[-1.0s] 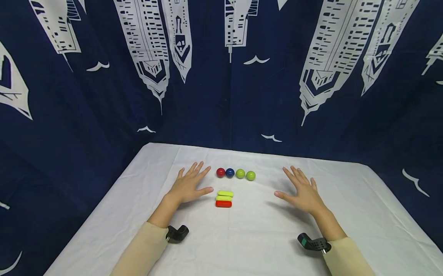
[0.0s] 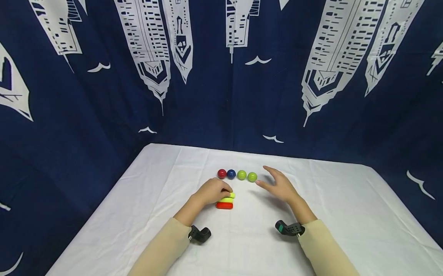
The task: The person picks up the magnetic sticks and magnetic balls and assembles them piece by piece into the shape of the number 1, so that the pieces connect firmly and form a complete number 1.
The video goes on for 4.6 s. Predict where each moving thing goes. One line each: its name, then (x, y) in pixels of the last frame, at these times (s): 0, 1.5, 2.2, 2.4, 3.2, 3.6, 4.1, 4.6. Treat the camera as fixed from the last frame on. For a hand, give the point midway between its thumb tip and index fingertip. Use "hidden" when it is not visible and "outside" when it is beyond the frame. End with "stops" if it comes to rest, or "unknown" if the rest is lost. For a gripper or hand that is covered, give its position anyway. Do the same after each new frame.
green magnetic ball: (252, 177) (252, 177) (258, 177) (260, 176) (264, 175) (265, 176) (266, 178) (267, 179)
yellow magnetic stick: (230, 195) (231, 192) (239, 188) (244, 188) (261, 192) (264, 193) (268, 194) (269, 193)
left hand: (236, 194) (237, 193) (246, 189) (251, 189) (267, 189) (270, 191) (273, 191) (274, 190)

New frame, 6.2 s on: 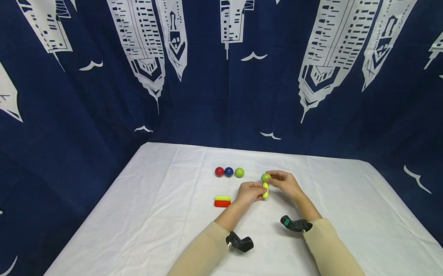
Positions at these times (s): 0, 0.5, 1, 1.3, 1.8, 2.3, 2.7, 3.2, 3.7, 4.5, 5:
green magnetic ball: (239, 172) (239, 172) (239, 172) (239, 172) (239, 172) (239, 172) (239, 172) (239, 172) (242, 171) (250, 181) (256, 191)
left hand: (270, 188) (270, 188) (270, 188) (270, 188) (266, 188) (253, 168) (249, 160) (247, 170) (250, 170) (258, 181) (264, 191)
right hand: (271, 176) (273, 180) (271, 188) stops

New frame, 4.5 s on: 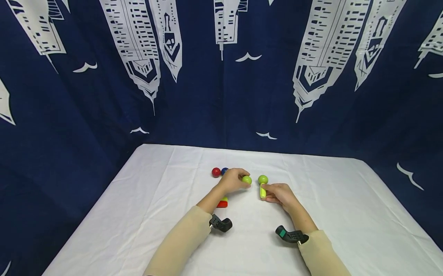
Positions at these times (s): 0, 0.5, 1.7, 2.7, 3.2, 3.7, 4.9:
green magnetic ball: (246, 181) (252, 191) (261, 200) stops
left hand: (254, 181) (260, 191) (269, 198) stops

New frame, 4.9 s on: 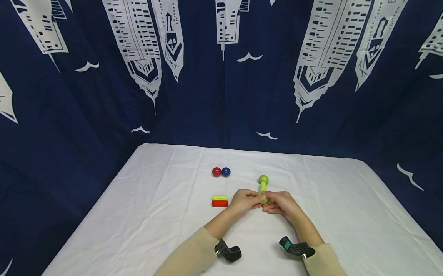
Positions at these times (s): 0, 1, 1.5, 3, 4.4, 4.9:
yellow magnetic stick: (220, 198) (220, 198) (220, 198) (231, 192) (261, 213) (263, 213)
left hand: (268, 197) (231, 190) (228, 196) (239, 191) (267, 210) (269, 210)

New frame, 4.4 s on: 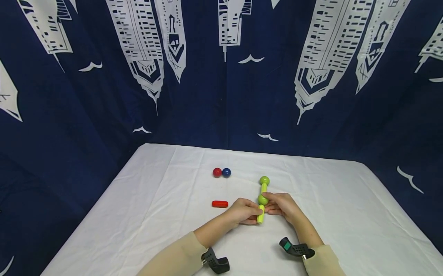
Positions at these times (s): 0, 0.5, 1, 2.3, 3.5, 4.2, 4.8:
green magnetic ball: (264, 181) (265, 181) (265, 181) (265, 180) (265, 181) (265, 177) (265, 172)
yellow magnetic stick: (264, 189) (264, 189) (264, 189) (265, 189) (265, 189) (265, 185) (264, 180)
green magnetic ball: (263, 199) (263, 199) (263, 199) (263, 199) (264, 199) (264, 195) (263, 188)
yellow magnetic stick: (261, 214) (263, 213) (263, 213) (263, 212) (263, 213) (263, 208) (263, 200)
right hand: (267, 197) (268, 196) (268, 196) (268, 198) (266, 209) (267, 204) (267, 197)

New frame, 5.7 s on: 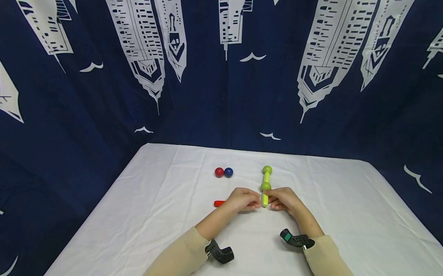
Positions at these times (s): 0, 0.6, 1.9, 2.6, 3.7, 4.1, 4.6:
blue magnetic ball: (228, 172) (228, 172) (229, 171) (240, 172) (260, 208) (261, 211) (264, 210)
left hand: (264, 197) (238, 160) (236, 171) (247, 172) (267, 209) (268, 212) (270, 212)

